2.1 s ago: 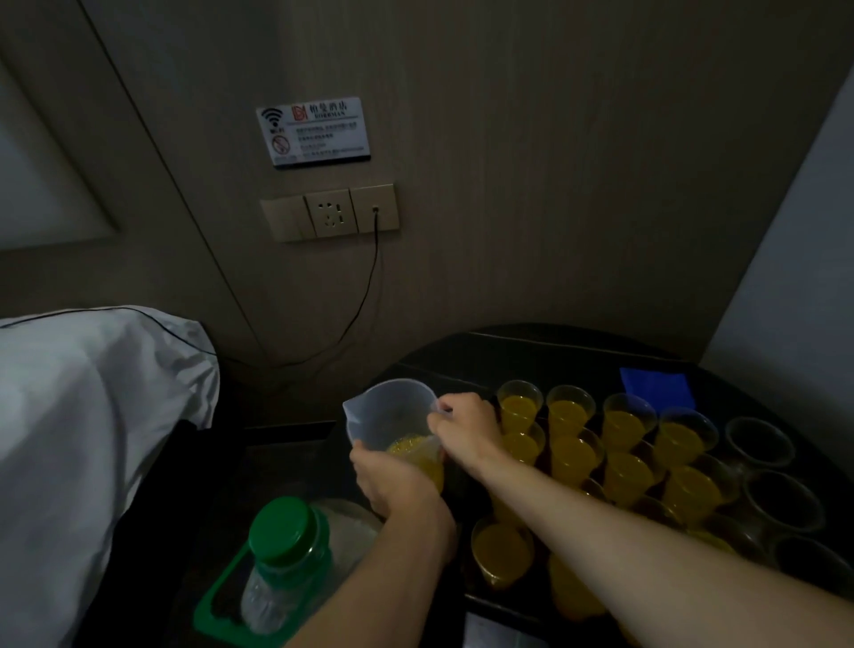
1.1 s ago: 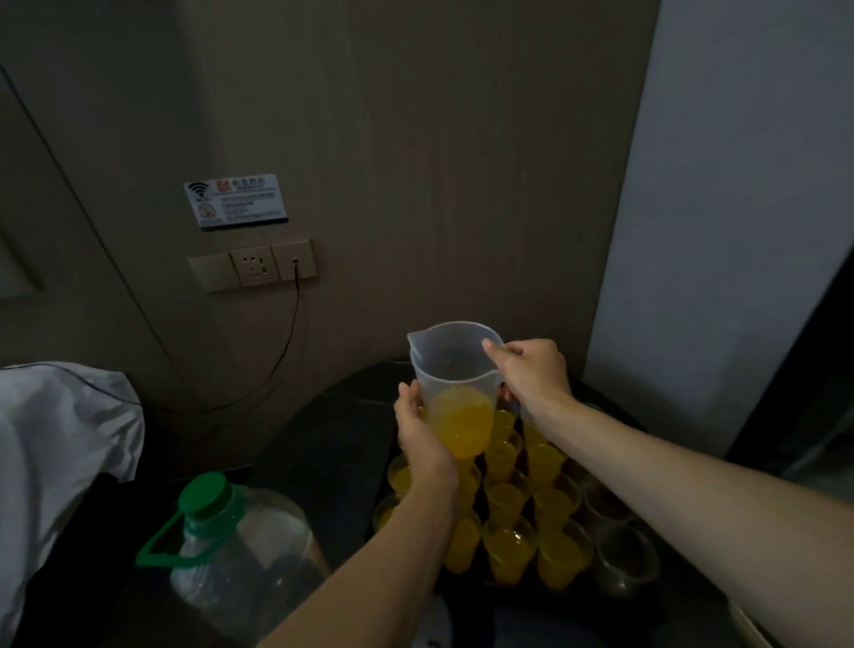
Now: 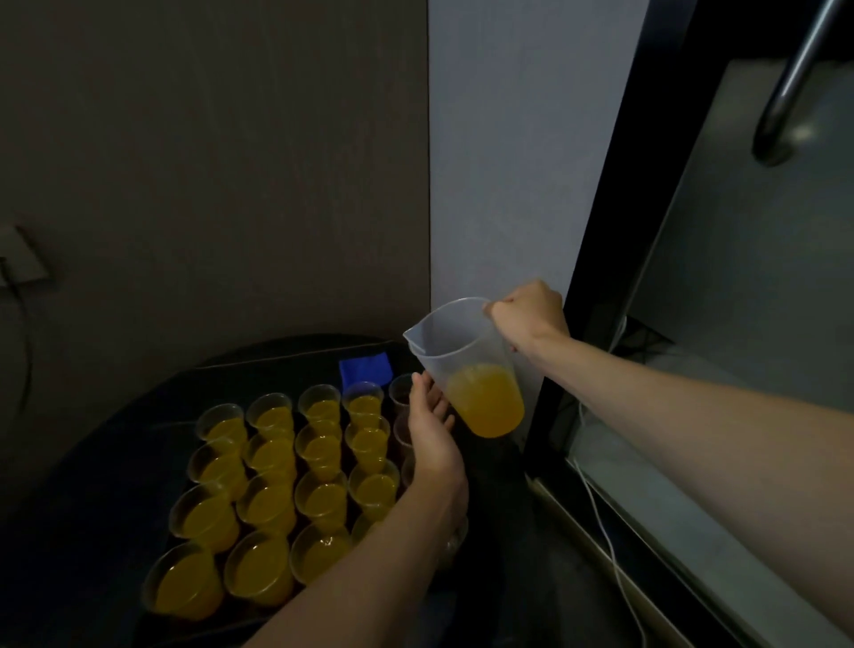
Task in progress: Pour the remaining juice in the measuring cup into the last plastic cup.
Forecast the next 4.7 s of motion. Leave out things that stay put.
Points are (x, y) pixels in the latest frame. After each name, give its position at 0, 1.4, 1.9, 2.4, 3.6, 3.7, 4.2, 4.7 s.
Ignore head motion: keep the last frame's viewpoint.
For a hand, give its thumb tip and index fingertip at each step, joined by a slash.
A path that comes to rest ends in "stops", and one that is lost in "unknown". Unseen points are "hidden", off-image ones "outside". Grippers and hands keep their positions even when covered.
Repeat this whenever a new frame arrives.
clear plastic measuring cup: (470, 365) (476, 391) (476, 392) (475, 391) (478, 380) stops
left hand: (415, 373)/(433, 369) (441, 391)/(454, 386) (434, 394)/(447, 387) (424, 392)/(438, 388) (432, 388)/(442, 378) (432, 389)/(441, 378) (433, 392)/(434, 382) (439, 398)/(440, 383)
right hand: (490, 310)/(496, 324) (465, 316)/(473, 329) (455, 316)/(466, 328) (450, 318)/(459, 327) (452, 304)/(463, 315) stops

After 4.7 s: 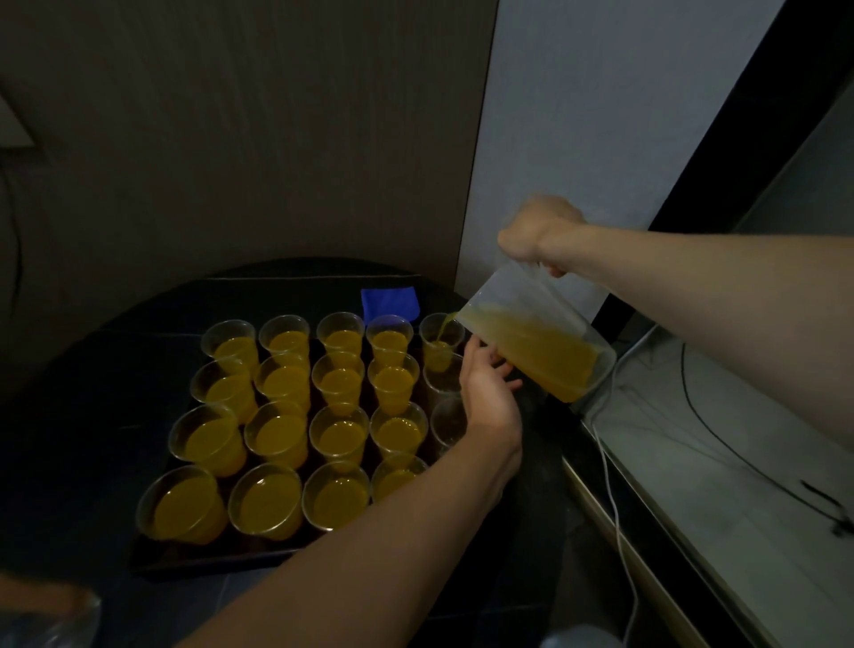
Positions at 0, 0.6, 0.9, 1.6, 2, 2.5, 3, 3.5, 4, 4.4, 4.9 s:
clear plastic measuring cup: (535, 331) (540, 331) (540, 329) (530, 341) (543, 371) (557, 383) (561, 382) (562, 385) (569, 380) stops
left hand: (486, 343)/(485, 327) (491, 353)/(482, 332) (493, 357)/(482, 332) (487, 360)/(475, 333) (500, 399)/(486, 368) (499, 406)/(493, 379) (500, 408)/(492, 381) (505, 416)/(494, 383) (506, 408)/(496, 380) (509, 405)/(498, 380) (511, 412)/(505, 381)
right hand: (510, 236)/(525, 254) (522, 239)/(529, 254) (520, 235)/(530, 252) (536, 252)/(545, 265) (540, 278)/(547, 292) (533, 274)/(546, 288) (526, 273)/(544, 287) (531, 274)/(546, 291) (538, 270)/(551, 285) stops

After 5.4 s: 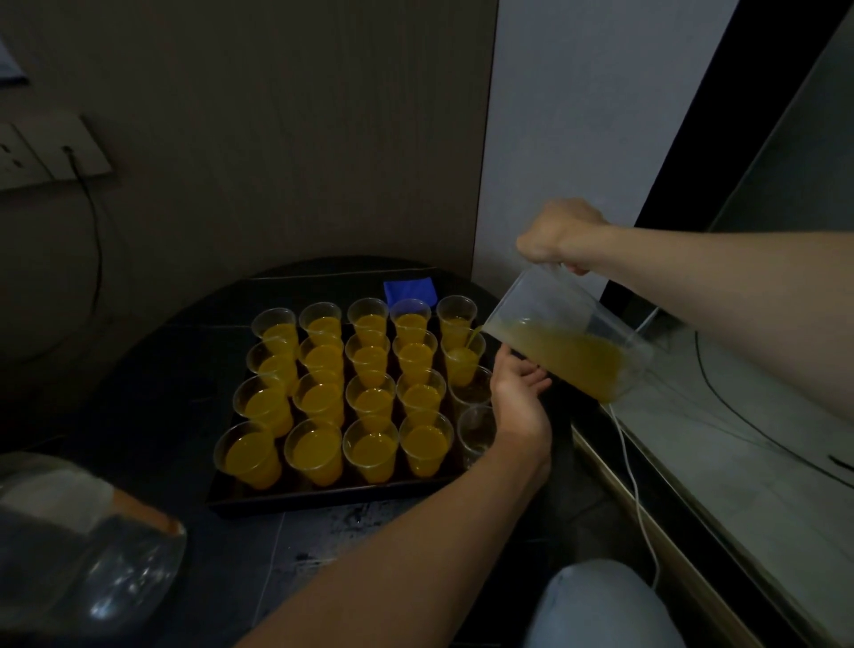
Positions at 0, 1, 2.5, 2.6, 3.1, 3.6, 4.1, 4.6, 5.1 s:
clear plastic measuring cup: (567, 333) (579, 367) (577, 383) (580, 384) (582, 381) (580, 380) (584, 375) (578, 377) (577, 379)
left hand: (518, 361)/(512, 337) (516, 396)/(524, 371) (518, 419)/(521, 395) (522, 420)/(523, 395) (521, 419)/(523, 394) (516, 418)/(522, 394) (516, 412)/(525, 390) (507, 414)/(516, 395) (508, 417)/(515, 397)
right hand: (535, 242)/(545, 254) (568, 271)/(582, 285) (543, 291)/(555, 296) (540, 290)/(554, 296) (538, 288)/(552, 293) (535, 289)/(546, 295) (534, 285)/(550, 290) (530, 287)/(543, 293) (531, 289)/(544, 295)

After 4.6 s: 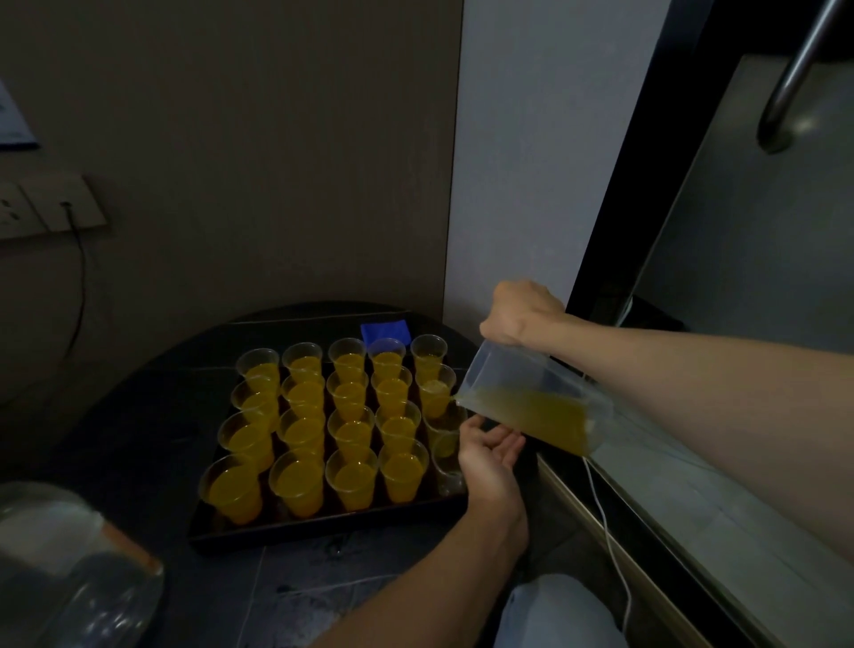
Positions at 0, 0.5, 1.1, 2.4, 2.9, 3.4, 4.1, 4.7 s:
clear plastic measuring cup: (534, 398) (533, 400) (534, 398) (540, 404) (545, 405) (535, 404) (535, 407) (543, 434)
left hand: (475, 434)/(483, 418) (476, 436)/(482, 420) (476, 437)/(487, 419) (485, 442)/(494, 425) (488, 444)/(499, 426) (482, 439)/(491, 420) (478, 442)/(485, 424) (497, 482)/(498, 452)
right hand: (490, 323)/(500, 327) (491, 324)/(502, 329) (488, 325)/(499, 327) (495, 330)/(507, 334) (494, 333)/(505, 335) (508, 329)/(519, 334) (498, 332)/(510, 335) (519, 348)/(532, 358)

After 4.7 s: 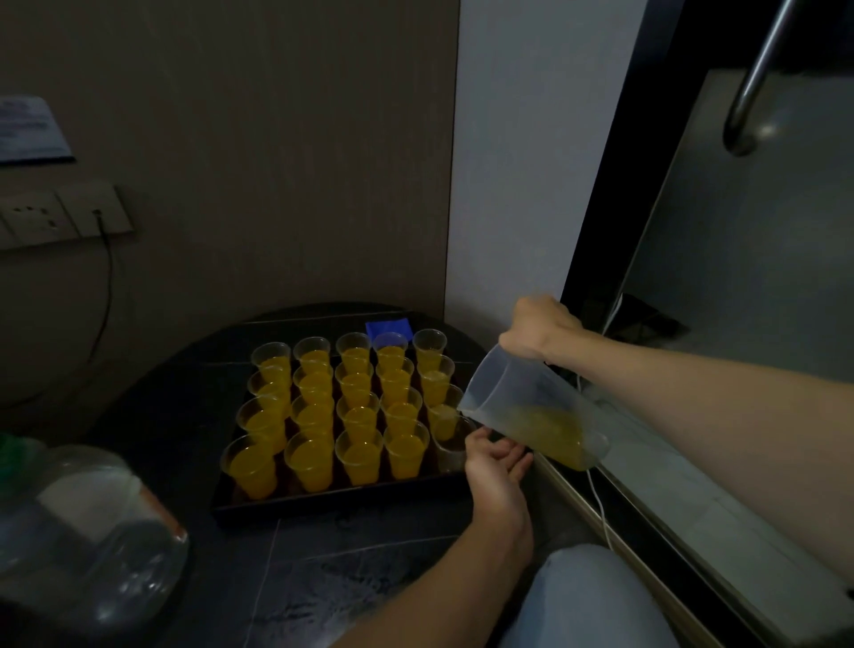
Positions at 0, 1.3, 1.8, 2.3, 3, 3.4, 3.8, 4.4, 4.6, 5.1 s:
clear plastic measuring cup: (531, 408) (541, 424) (541, 421) (545, 418) (543, 415) (538, 414) (536, 417) (540, 412) (545, 418) (502, 398)
left hand: (490, 451)/(492, 427) (495, 468)/(496, 444) (497, 467)/(499, 442) (500, 465)/(501, 441) (509, 469)/(508, 439) (502, 465)/(504, 439) (501, 470)/(504, 440) (505, 465)/(506, 436) (497, 464)/(502, 438) (470, 455)/(471, 421)
right hand: (509, 332)/(520, 339) (490, 348)/(499, 352) (489, 347)/(498, 348) (491, 347)/(501, 349) (484, 344)/(493, 348) (477, 344)/(488, 346) (478, 349)/(487, 349) (487, 343)/(496, 345) (494, 346)/(507, 345) (489, 336)/(502, 343)

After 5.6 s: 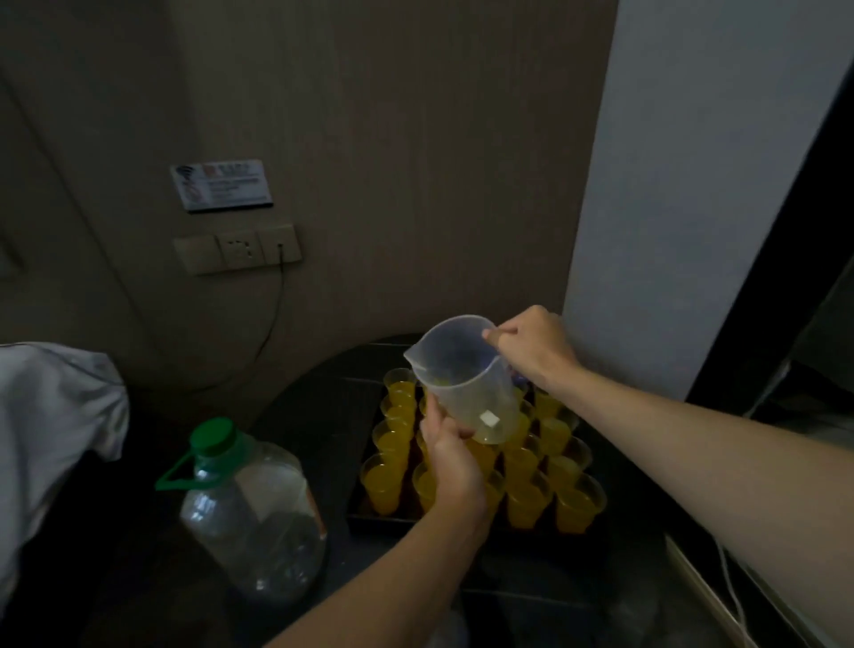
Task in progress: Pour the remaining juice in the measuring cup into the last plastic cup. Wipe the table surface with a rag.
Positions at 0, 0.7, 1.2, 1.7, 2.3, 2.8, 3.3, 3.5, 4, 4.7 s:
clear plastic measuring cup: (468, 378) (312, 373) (309, 408) (315, 405) (329, 438) stops
blue rag: (505, 368) (505, 368) (505, 368) (505, 368) (505, 368) (505, 368) (499, 373) (478, 370) (435, 369) (452, 311)
left hand: (470, 428)/(446, 374) (313, 387)/(295, 387) (315, 425)/(293, 434) (312, 414)/(276, 439) (407, 383)/(400, 378) (481, 332)/(481, 325) (460, 367)/(486, 371) (456, 380)/(469, 377) (420, 374)/(425, 370) (441, 293)/(438, 298)
right hand: (487, 333)/(494, 357) (333, 338)/(330, 348) (329, 380)/(329, 384) (336, 364)/(333, 386) (400, 319)/(415, 302) (521, 338)/(514, 329) (512, 386)/(493, 370) (487, 387)/(469, 372) (448, 384)/(427, 367) (461, 299)/(457, 304)

